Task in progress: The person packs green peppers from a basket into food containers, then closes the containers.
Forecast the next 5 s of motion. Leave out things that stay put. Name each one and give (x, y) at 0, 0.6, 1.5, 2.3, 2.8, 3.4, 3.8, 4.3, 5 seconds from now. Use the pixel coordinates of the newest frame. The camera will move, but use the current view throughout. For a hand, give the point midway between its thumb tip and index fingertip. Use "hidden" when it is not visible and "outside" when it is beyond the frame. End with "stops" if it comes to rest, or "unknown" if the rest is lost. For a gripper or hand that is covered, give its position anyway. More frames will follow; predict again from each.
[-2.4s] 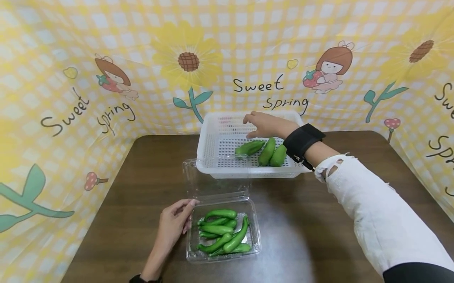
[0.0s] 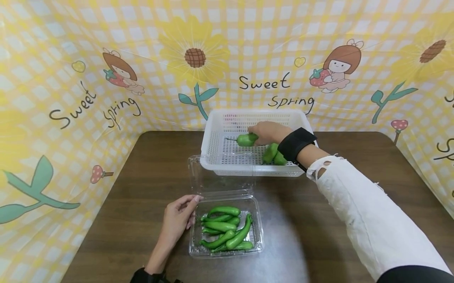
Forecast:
large green pepper: (250, 139) (262, 137) (279, 142) (289, 164) (269, 185) (248, 202) (238, 206) (229, 209) (223, 204)
right hand: (245, 142) (258, 142) (274, 147) (284, 168) (265, 187) (244, 204) (236, 208) (227, 210) (222, 203)

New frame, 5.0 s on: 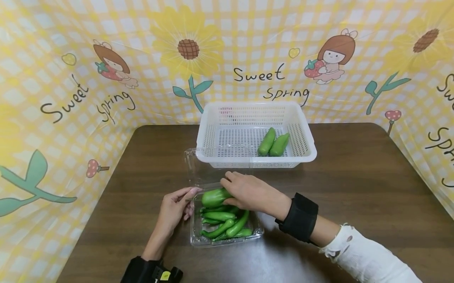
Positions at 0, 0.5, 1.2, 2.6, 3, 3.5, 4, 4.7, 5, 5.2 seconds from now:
large green pepper: (219, 197) (222, 195) (223, 202) (219, 198) (218, 201) (219, 204) (221, 204) stops
right hand: (218, 195) (224, 195) (226, 196) (222, 196) (221, 198) (222, 201) (226, 201) (246, 154) (259, 134) (263, 123)

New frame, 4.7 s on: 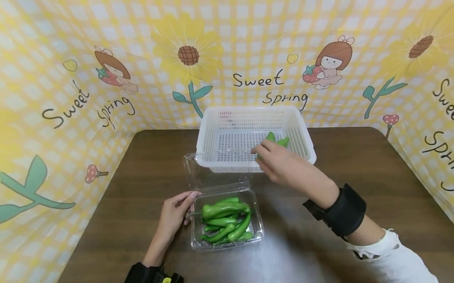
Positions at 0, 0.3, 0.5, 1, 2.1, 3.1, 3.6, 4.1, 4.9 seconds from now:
large green pepper: (270, 138) (270, 138) (270, 138) (270, 138) (262, 150) (257, 150) (256, 146) (262, 141) (280, 143)
right hand: (246, 158) (258, 138) (263, 127) (259, 109) (255, 148) (252, 149) (251, 147) (256, 144) (272, 148)

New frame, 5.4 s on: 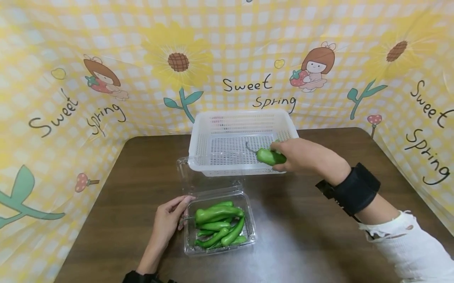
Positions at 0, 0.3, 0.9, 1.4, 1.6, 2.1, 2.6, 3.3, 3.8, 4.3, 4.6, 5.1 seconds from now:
large green pepper: (272, 156) (266, 168) (245, 198) (227, 213) (221, 220) (217, 226) (214, 223) (212, 228) (212, 234) (213, 238) (216, 238) (218, 237)
right hand: (266, 162) (261, 174) (239, 199) (223, 214) (219, 220) (216, 225) (212, 223) (210, 225) (210, 232) (210, 237) (213, 238) (215, 235)

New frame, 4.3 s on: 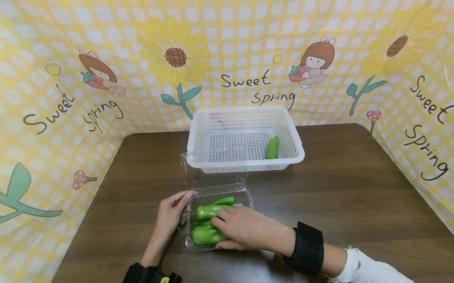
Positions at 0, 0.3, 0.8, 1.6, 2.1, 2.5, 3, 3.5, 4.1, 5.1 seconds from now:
large green pepper: (211, 235) (214, 235) (216, 234) (224, 230) stops
right hand: (208, 234) (211, 235) (214, 232) (213, 217) (236, 163) (253, 134) (258, 122) (256, 124) (261, 139) (259, 149)

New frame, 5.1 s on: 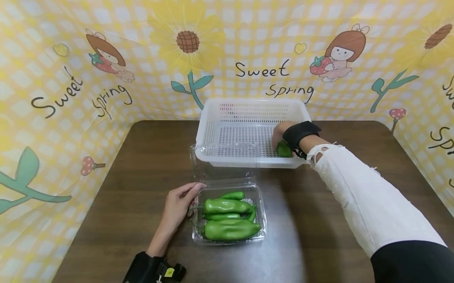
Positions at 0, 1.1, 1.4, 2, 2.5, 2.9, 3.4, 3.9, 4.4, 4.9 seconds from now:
large green pepper: (284, 148) (282, 135) (283, 133) (283, 131) (287, 135) (283, 150) (256, 188) (237, 206) (226, 212) (227, 212)
right hand: (271, 145) (271, 138) (271, 134) (275, 134) (280, 139) (277, 156) (254, 190) (232, 207) (223, 211) (220, 208)

